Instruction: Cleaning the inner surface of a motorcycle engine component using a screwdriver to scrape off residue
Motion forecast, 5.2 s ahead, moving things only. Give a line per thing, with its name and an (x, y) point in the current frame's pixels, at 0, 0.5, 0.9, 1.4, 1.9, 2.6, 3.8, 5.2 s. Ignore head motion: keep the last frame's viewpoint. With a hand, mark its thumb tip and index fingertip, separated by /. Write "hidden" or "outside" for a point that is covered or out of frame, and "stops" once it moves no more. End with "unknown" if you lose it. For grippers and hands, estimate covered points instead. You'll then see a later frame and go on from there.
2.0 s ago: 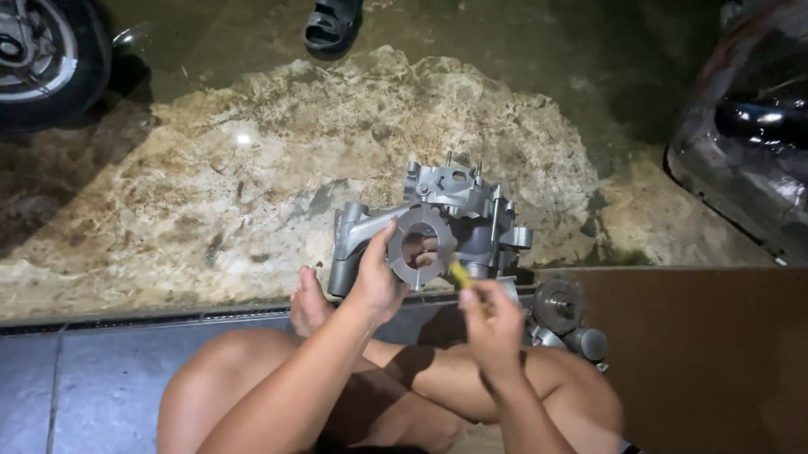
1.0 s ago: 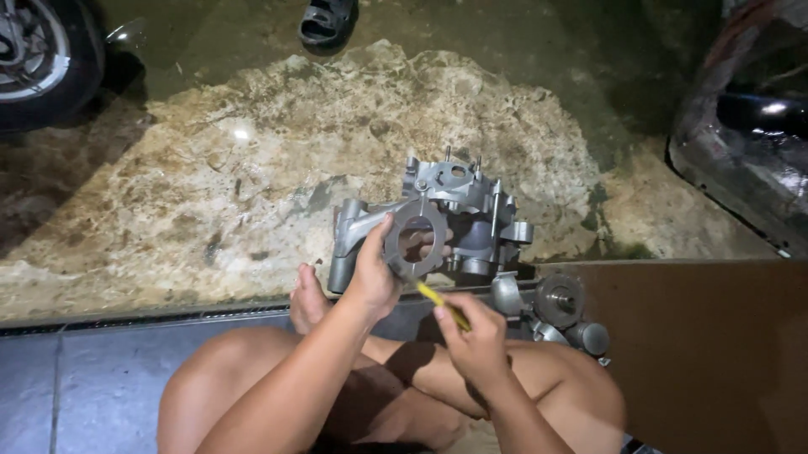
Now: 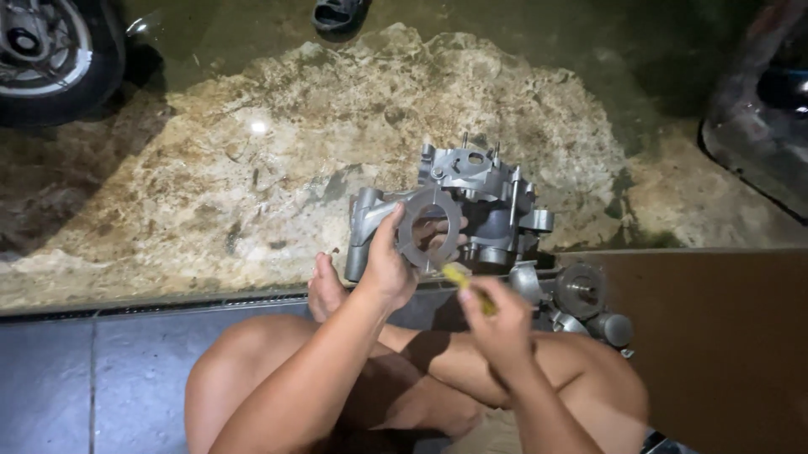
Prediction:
grey metal ring plate: (429, 228) (429, 225) (429, 229) (428, 227) (431, 229) (442, 235) (448, 250) (443, 247)
small yellow-handled tool: (461, 281) (454, 287) (476, 271) (461, 285) (467, 278) (482, 276) (492, 270) (488, 268)
left hand: (398, 196)/(439, 202) (397, 197)/(436, 200) (407, 202)/(443, 207) (403, 196)/(445, 200) (413, 202)/(441, 205) (424, 223)/(428, 247) (436, 235)/(452, 233) (438, 226)/(462, 234)
right hand: (464, 293)/(465, 285) (459, 296)/(458, 290) (480, 282)/(478, 278) (461, 295)/(463, 291) (468, 288)/(468, 281) (484, 281)/(481, 275) (497, 274)/(494, 275) (492, 268)/(490, 277)

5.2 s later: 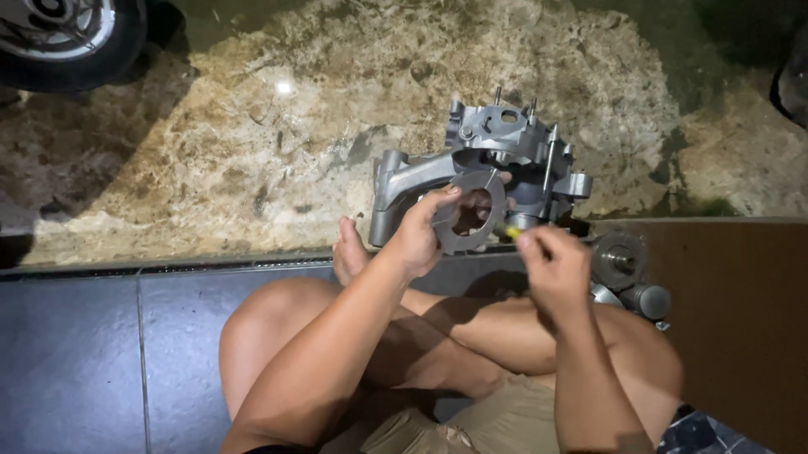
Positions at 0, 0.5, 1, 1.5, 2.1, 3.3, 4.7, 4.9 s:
small yellow-handled tool: (516, 235) (507, 243) (527, 228) (509, 245) (499, 255) (515, 239) (498, 240) (484, 256)
left hand: (464, 189)/(489, 199) (472, 185)/(498, 187) (469, 188)/(499, 183) (464, 190)/(491, 190) (476, 187)/(489, 184) (474, 205)/(496, 173) (442, 179)/(481, 162) (442, 175)/(479, 162)
right hand: (521, 235)/(518, 244) (513, 243)/(505, 253) (533, 227)/(524, 239) (515, 244)/(510, 253) (504, 254)/(501, 266) (519, 242)/(514, 248) (503, 245)/(503, 250) (487, 256)/(487, 263)

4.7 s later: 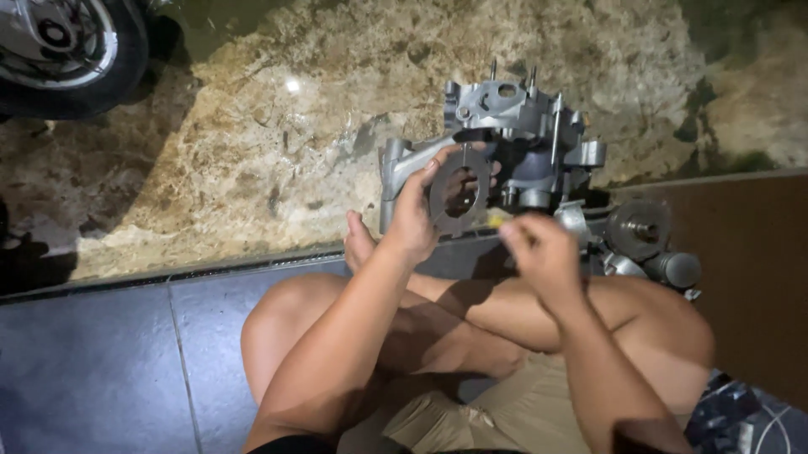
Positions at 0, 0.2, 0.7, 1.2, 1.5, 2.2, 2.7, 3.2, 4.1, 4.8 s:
small yellow-handled tool: (500, 222) (486, 239) (509, 213) (487, 231) (487, 233) (493, 231) (478, 237) (482, 230) (478, 239) (503, 217)
left hand: (432, 166)/(473, 144) (431, 163)/(471, 145) (429, 162)/(468, 142) (425, 164)/(466, 143) (426, 165)/(468, 142) (422, 171)/(457, 139) (430, 176)/(467, 140) (427, 182)/(463, 136) stops
right hand: (505, 227)/(506, 232) (488, 240)/(490, 246) (513, 214)/(511, 224) (491, 233)/(494, 242) (492, 234)/(493, 245) (498, 231)/(495, 243) (481, 238)/(480, 248) (486, 230)/(484, 243) (477, 238)/(478, 246) (507, 217)/(507, 226)

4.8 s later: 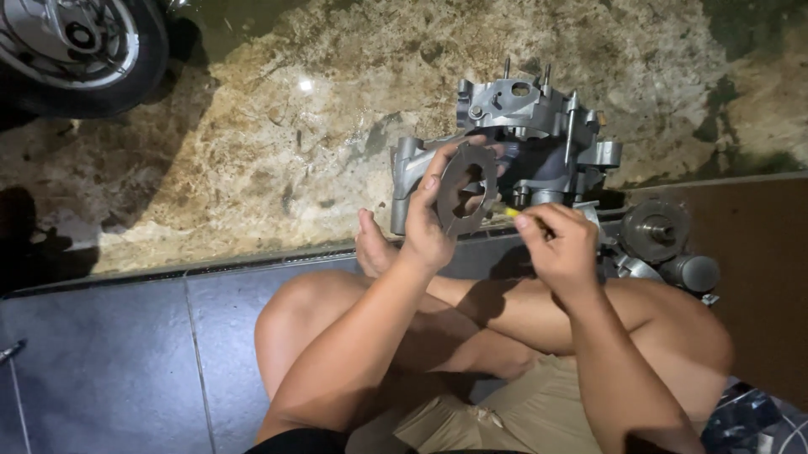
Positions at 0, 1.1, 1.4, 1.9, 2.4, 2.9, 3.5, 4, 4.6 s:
small yellow-handled tool: (515, 214) (508, 224) (506, 219) (494, 228) (514, 211) (517, 213) (515, 215) (517, 215) (523, 211)
left hand: (435, 181)/(476, 139) (442, 160)/(489, 136) (434, 154)/(481, 144) (440, 151)/(492, 144) (445, 149)/(491, 139) (437, 164)/(475, 135) (443, 169)/(480, 127) (442, 170)/(475, 125) (447, 178)/(489, 128)
right hand: (519, 215)/(520, 224) (509, 227)/(514, 231) (509, 222)/(511, 226) (497, 230)/(503, 234) (520, 214)/(521, 218) (519, 216)/(522, 219) (521, 219)/(523, 220) (521, 218)/(525, 221) (525, 215)/(530, 217)

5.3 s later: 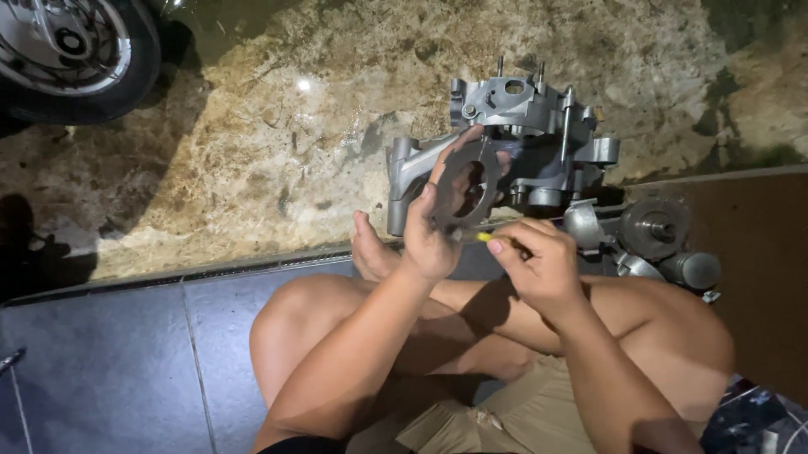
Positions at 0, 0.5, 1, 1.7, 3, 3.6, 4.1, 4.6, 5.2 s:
small yellow-handled tool: (489, 237) (498, 224) (515, 206) (498, 223) (496, 227) (490, 235) (487, 231) (515, 210) (516, 205)
left hand: (430, 183)/(477, 127) (424, 179)/(468, 126) (424, 169)/(457, 136) (432, 163)/(461, 134) (426, 156)/(478, 153) (427, 161)/(472, 150) (432, 163)/(469, 143) (427, 167)/(462, 152) (432, 164)/(470, 153)
right hand: (490, 237)/(490, 245) (499, 225)/(500, 234) (520, 207)/(519, 216) (498, 223)/(501, 232) (498, 227)/(495, 237) (491, 232)/(493, 243) (489, 233)/(489, 242) (519, 210)/(514, 220) (519, 207)/(516, 217)

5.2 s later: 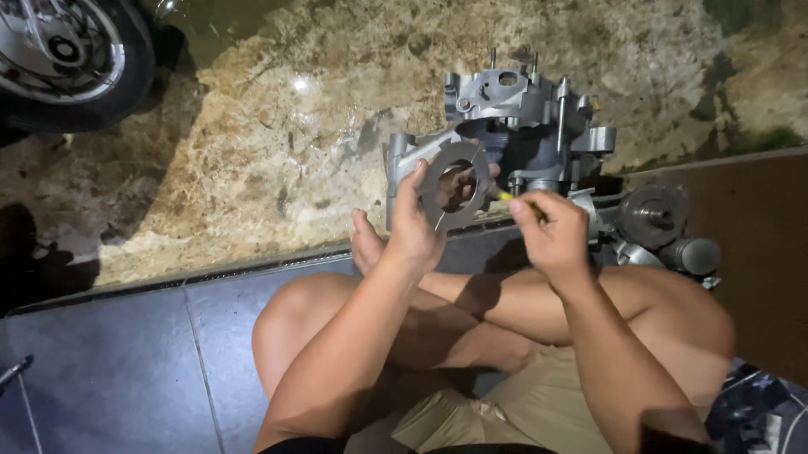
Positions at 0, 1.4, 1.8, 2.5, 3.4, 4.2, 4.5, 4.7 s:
small yellow-handled tool: (510, 198) (490, 224) (500, 213) (506, 209) (501, 214) (490, 220) (491, 218) (480, 236)
left hand: (424, 160)/(462, 148) (446, 189)/(466, 126) (427, 171)/(469, 144) (428, 140)/(492, 148) (424, 166)/(467, 124) (412, 171)/(465, 125) (409, 171)/(461, 126) (405, 168)/(459, 124)
right hand: (514, 200)/(511, 211) (491, 225)/(490, 233) (502, 216)/(501, 226) (509, 212)/(507, 220) (506, 215)/(502, 225) (493, 221)/(493, 233) (496, 220)/(497, 232) (479, 240)/(484, 245)

